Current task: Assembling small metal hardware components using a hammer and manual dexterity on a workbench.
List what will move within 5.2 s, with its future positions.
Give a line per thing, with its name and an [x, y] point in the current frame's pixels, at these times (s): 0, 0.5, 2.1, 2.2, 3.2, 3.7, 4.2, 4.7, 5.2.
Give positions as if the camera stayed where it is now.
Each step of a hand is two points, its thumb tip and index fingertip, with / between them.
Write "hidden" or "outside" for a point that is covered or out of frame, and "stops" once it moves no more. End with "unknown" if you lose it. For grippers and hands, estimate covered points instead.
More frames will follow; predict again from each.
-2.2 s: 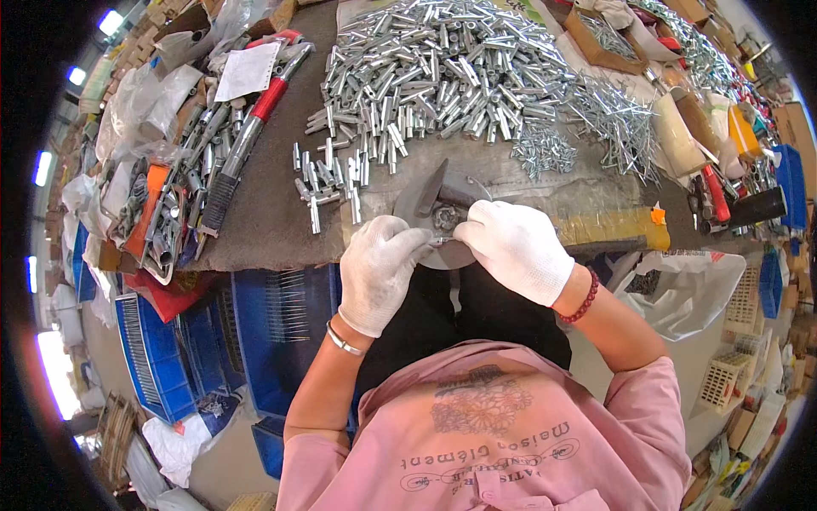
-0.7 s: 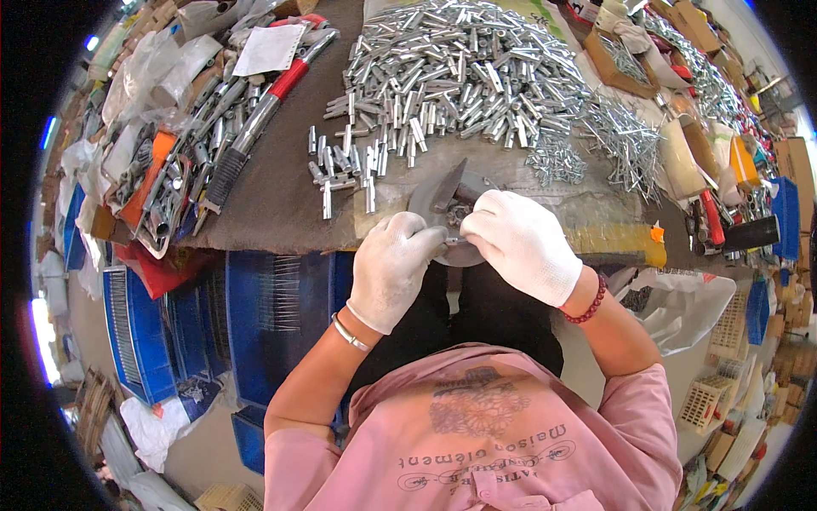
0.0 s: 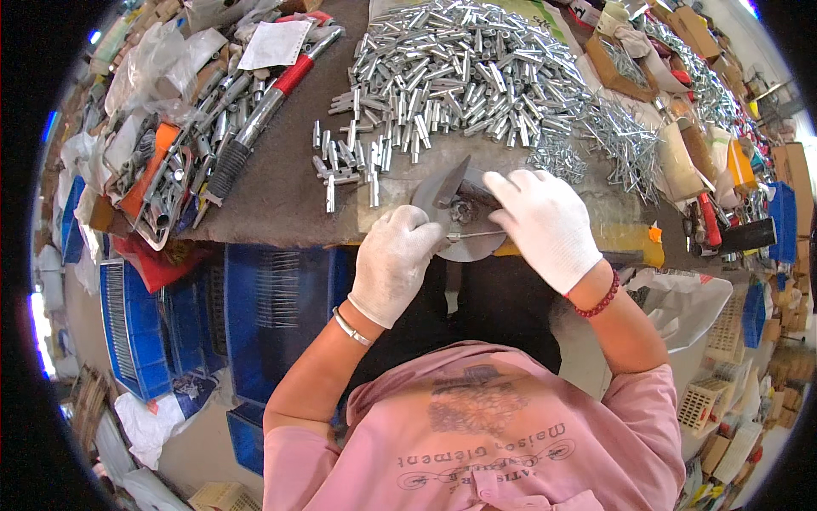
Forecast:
hammer with dark wooden handle: [477, 193] [481, 243] [489, 197] stops
metal sleeve with thin rod attached: [460, 236] [467, 234] [313, 299] [304, 306] hidden hidden hidden hidden hidden
short silver metal sleeve: [374, 192] [374, 192] [374, 192] [374, 192] [374, 192] [367, 172] [432, 231] [438, 232] [440, 239]
thin metal rod: hidden hidden hidden hidden hidden hidden [622, 158] [530, 212] [472, 240]
left hand: [435, 242]/[441, 234] [433, 245]/[439, 233] [306, 299]/[289, 283] [300, 308]/[284, 295] [243, 286]/[240, 287] [369, 192]/[355, 167] [420, 236]/[420, 222] [430, 237]/[433, 227] [436, 246]/[435, 235]
right hand: [499, 217]/[493, 192] [525, 272]/[496, 246] [522, 247]/[509, 198] [523, 242]/[511, 196] [518, 241]/[504, 215] [590, 212]/[589, 207] [621, 168]/[625, 159] [543, 214]/[540, 205] [498, 244]/[501, 244]

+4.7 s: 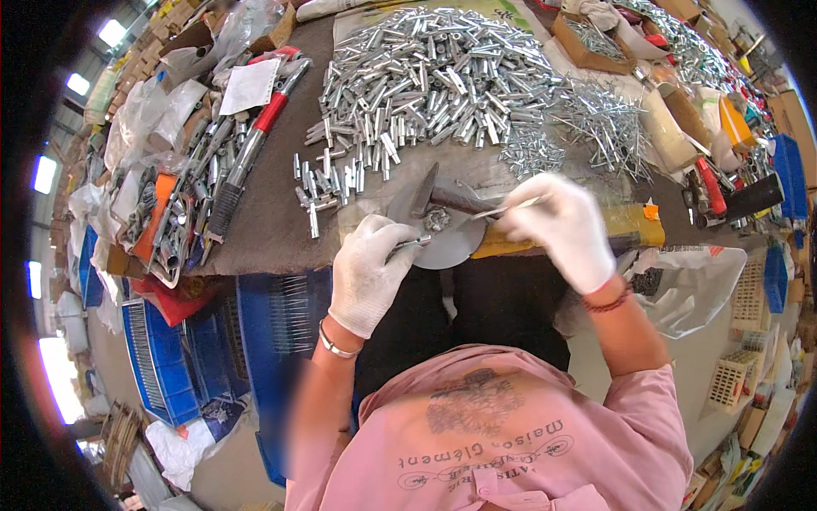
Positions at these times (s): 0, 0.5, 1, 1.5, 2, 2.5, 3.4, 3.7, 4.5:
hammer with dark wooden handle: [460, 202] [460, 202] [460, 202] [460, 202] [460, 202] [460, 202] [464, 231] [462, 221] [461, 205]
short silver metal sleeve: [412, 243] [416, 249] [418, 250] [420, 250] [423, 249] [420, 248] [423, 247] [419, 251] [411, 259]
thin metal rod: [506, 210] [452, 245] [447, 244] [457, 242] [463, 239] [432, 247] [461, 249] [456, 244] [435, 293]
left hand: [410, 248]/[412, 238] [417, 256]/[415, 246] [417, 256]/[416, 245] [416, 257]/[417, 248] [417, 256]/[418, 246] [413, 256]/[416, 246] [419, 259]/[418, 245] [416, 259]/[416, 247] [419, 279]/[392, 242]
right hand: [519, 210]/[516, 201] [479, 246]/[482, 246] [472, 242]/[474, 243] [532, 195]/[530, 193] [530, 182]/[531, 185] [439, 244]/[445, 242] [507, 265]/[476, 238] [489, 247]/[468, 214] [443, 316]/[441, 300]

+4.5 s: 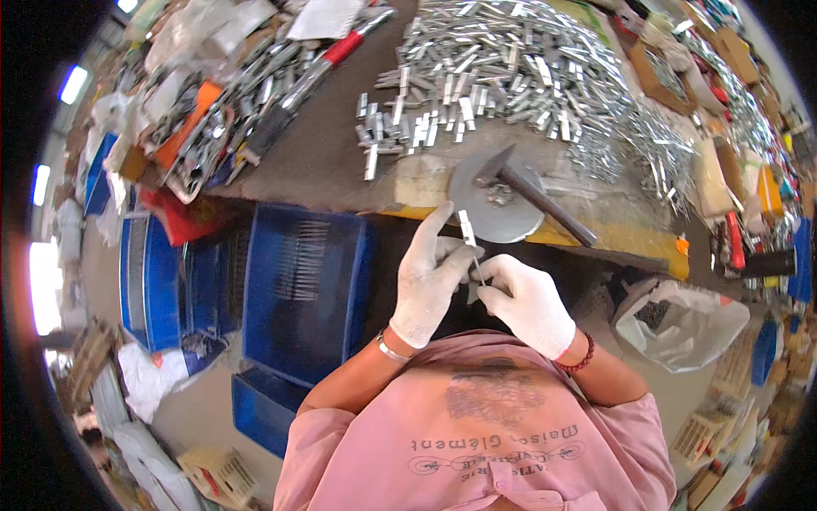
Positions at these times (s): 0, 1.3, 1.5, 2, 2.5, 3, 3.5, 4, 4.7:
short silver metal sleeve: [371, 164] [371, 164] [371, 164] [405, 171] [482, 212] [477, 216] stops
thin metal rod: hidden hidden hidden [660, 180] [673, 206] [515, 226] [495, 221] [492, 222] [514, 223]
left hand: [468, 251]/[447, 207] [273, 282]/[270, 284] [313, 195]/[301, 185] [402, 175]/[400, 150] [475, 221]/[480, 209] [472, 226]/[473, 214] stops
right hand: [481, 294]/[483, 277] [543, 236]/[531, 205] [542, 241]/[531, 213] [652, 196]/[654, 194] [676, 213]/[674, 214] [541, 237]/[527, 225] [515, 227]/[513, 226] [510, 231]/[503, 226] [585, 185]/[590, 185]

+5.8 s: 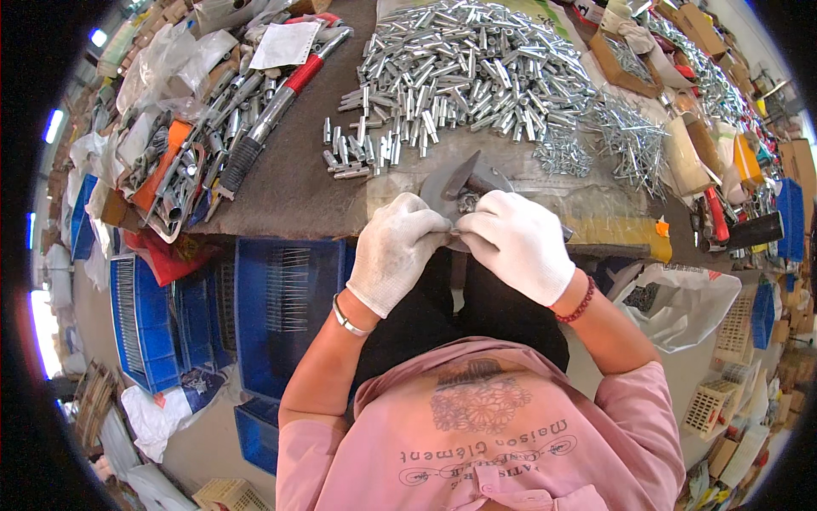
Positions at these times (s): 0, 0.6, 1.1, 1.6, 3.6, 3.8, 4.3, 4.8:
hammer with dark wooden handle: [485, 187] [488, 220] [493, 218] [506, 196] stops
thin metal rod: [458, 231] [474, 229] [472, 230] [472, 254] hidden hidden hidden hidden
left hand: [444, 238]/[442, 231] [440, 237]/[440, 227] [439, 238]/[438, 229] [437, 237]/[438, 222] [336, 174]/[316, 146] [370, 170]/[352, 146] [342, 143]/[330, 122] [335, 162]/[328, 147]
right hand: [474, 233]/[474, 225] [524, 246]/[498, 217] [516, 246]/[497, 211] [490, 272]/[494, 262] [515, 234]/[498, 212] [511, 238]/[493, 216] stops

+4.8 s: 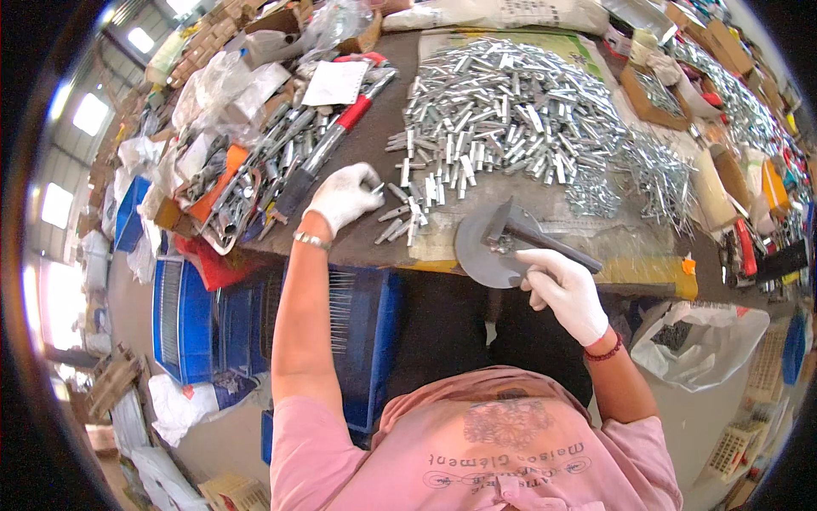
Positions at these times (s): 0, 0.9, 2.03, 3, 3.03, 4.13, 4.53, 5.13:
short silver metal sleeve: [378, 189] [419, 240] [468, 263] [471, 270] stops
thin metal rod: hidden [652, 196] [490, 264] [509, 266] [510, 265] [494, 267] stops
left hand: [374, 202]/[368, 187] [413, 242]/[416, 221] [469, 270]/[467, 259] [470, 275]/[468, 268] stops
right hand: [530, 277]/[515, 257] [653, 222]/[652, 212] [511, 267]/[509, 266] [574, 224]/[572, 223] [583, 219]/[582, 218] [493, 269]/[494, 265] stops

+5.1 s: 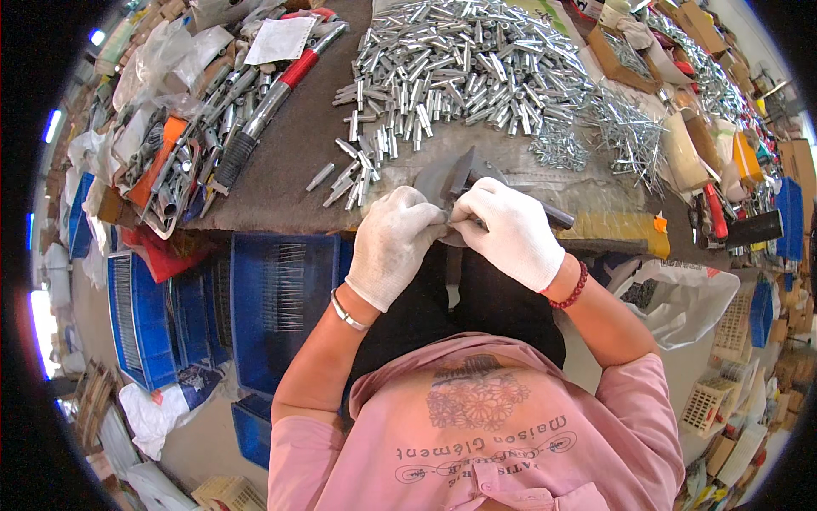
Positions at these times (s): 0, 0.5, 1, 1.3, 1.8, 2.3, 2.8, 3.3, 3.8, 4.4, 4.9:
hammer with dark wooden handle: [485, 183] [501, 186] [494, 208] [498, 190] stops
short silver metal sleeve: [443, 225] [445, 225] [446, 226] [446, 230] [439, 233] [292, 281] hidden hidden hidden hidden hidden
thin metal rod: [463, 222] [486, 225] [479, 225] [471, 238] [456, 272] [329, 303] hidden hidden hidden hidden hidden
short silver metal sleeve: hidden hidden hidden hidden hidden hidden hidden hidden [347, 189] [447, 219] [446, 220]
thin metal rod: hidden hidden hidden hidden hidden hidden hidden hidden hidden [511, 209] [467, 221]
left hand: [439, 234]/[438, 224] [440, 233]/[434, 225] [438, 235]/[436, 225] [437, 237]/[438, 226] [430, 253]/[413, 212] [306, 290]/[292, 278] [297, 320]/[288, 322] [269, 243]/[263, 242] [364, 196]/[358, 190] [446, 230]/[445, 220] [439, 228]/[439, 216]
right hand: [463, 223]/[462, 221] [523, 210]/[511, 177] [513, 239]/[497, 192] [499, 226]/[504, 208] [462, 302]/[461, 287] [523, 230]/[510, 191] [537, 212]/[527, 182] [518, 228]/[505, 206] [603, 186]/[603, 179] [534, 217]/[526, 213] [486, 226]/[485, 224]

